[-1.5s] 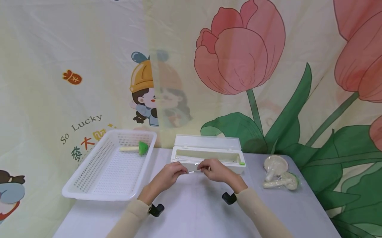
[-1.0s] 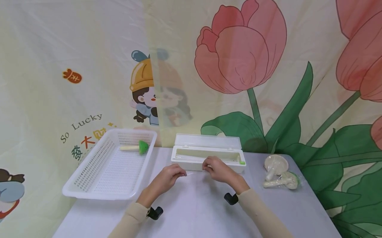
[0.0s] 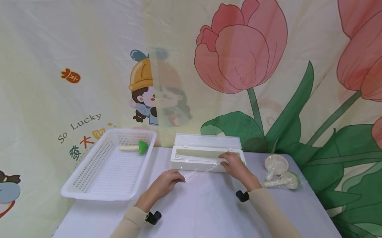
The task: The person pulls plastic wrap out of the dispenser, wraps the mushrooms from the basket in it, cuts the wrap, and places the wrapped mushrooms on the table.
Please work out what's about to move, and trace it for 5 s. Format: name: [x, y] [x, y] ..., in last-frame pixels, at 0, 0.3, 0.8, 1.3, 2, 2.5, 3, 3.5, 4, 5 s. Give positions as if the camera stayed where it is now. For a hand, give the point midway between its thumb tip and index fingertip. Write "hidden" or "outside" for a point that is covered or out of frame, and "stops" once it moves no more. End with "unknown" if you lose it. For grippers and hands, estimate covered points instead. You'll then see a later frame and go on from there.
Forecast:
clear plastic wrap sheet: [202, 170] [201, 170] [203, 169] [205, 171] [203, 170] [210, 175] stops
left hand: [181, 182] [181, 183] [180, 182] [177, 182] [175, 184] [176, 187] stops
right hand: [219, 161] [219, 160] [223, 160] [231, 172] [228, 170] [242, 185] [240, 181] [235, 178] [235, 175] [238, 178]

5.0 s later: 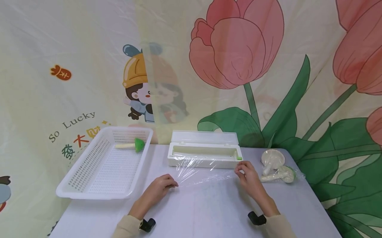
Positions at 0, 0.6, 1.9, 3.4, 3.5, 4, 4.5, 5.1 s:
clear plastic wrap sheet: [205, 172] [206, 174] [207, 164] [207, 188] [206, 188] [207, 193] [205, 195] [204, 194]
left hand: [174, 188] [172, 180] [173, 167] [176, 217] [176, 218] [177, 228] [170, 208] [135, 144]
right hand: [235, 174] [248, 185] [241, 169] [235, 217] [234, 218] [234, 221] [235, 224] [236, 224]

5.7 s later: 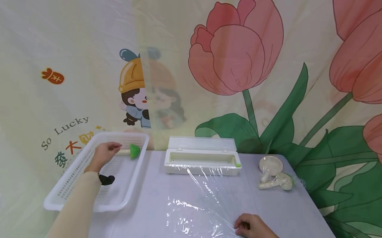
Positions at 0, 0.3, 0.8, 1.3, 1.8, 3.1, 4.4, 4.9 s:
green-capped toy mushroom: [130, 152] [130, 152] [126, 155] [127, 147] [143, 145] [219, 206] [217, 210] [218, 207]
clear plastic wrap sheet: [201, 202] [201, 202] [201, 203] [202, 203] [202, 203] [205, 200] [203, 194] [205, 193]
left hand: [118, 148] [119, 152] [115, 159] [113, 153] [129, 151] [206, 207] [206, 213] [206, 210]
right hand: [235, 233] [235, 232] [235, 232] [235, 232] [235, 232] [245, 237] [223, 198] [240, 206]

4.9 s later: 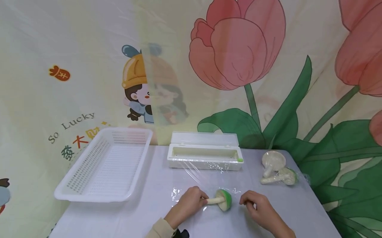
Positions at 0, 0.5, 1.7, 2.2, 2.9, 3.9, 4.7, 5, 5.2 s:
green-capped toy mushroom: [218, 200] [217, 199] [213, 198] [213, 194] [213, 186] [210, 176] stops
clear plastic wrap sheet: [206, 187] [205, 189] [205, 185] [208, 184] [206, 179] [205, 173] stops
left hand: [207, 203] [205, 203] [195, 189] [196, 191] [197, 188] [196, 183] stops
right hand: [241, 200] [223, 199] [219, 197] [218, 192] [218, 179] [215, 173] [222, 169] [234, 162] [236, 160]

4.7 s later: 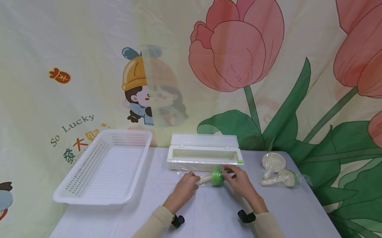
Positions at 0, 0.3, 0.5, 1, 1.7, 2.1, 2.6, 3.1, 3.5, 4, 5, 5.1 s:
green-capped toy mushroom: [212, 178] [213, 179] [213, 180] [214, 182] [215, 191] stops
green slide cutter tab: [240, 161] [240, 161] [240, 161] [240, 161] [240, 161] [240, 161] [241, 162] [236, 160] [234, 161] [224, 161] [213, 160] [209, 160]
left hand: [197, 184] [198, 184] [198, 184] [199, 186] [219, 172] [236, 162] [238, 161] [232, 162] [230, 163] [221, 161] [213, 162] [209, 161]
right hand: [222, 171] [234, 163] [236, 161] [237, 161] [235, 161] [237, 162] [237, 163] [237, 163] [237, 163] [238, 163] [225, 164] [225, 164]

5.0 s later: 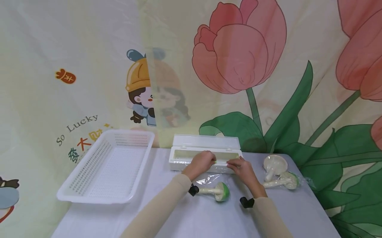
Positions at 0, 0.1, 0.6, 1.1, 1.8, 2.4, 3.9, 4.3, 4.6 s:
green-capped toy mushroom: [215, 192] [215, 192] [215, 192] [215, 192] [215, 192] [215, 192] [210, 201] stops
clear plastic wrap sheet: [208, 180] [208, 180] [208, 180] [208, 180] [208, 180] [208, 180] [203, 194] [202, 192] [204, 195]
green slide cutter tab: [214, 161] [210, 161] [188, 160] [186, 160] [174, 159] stops
left hand: [214, 163] [210, 163] [188, 162] [186, 161] [172, 161] [190, 180] [196, 206] [193, 208] [192, 204]
right hand: [227, 166] [227, 166] [227, 166] [226, 165] [227, 166] [226, 179] [221, 191] [219, 195] [222, 192]

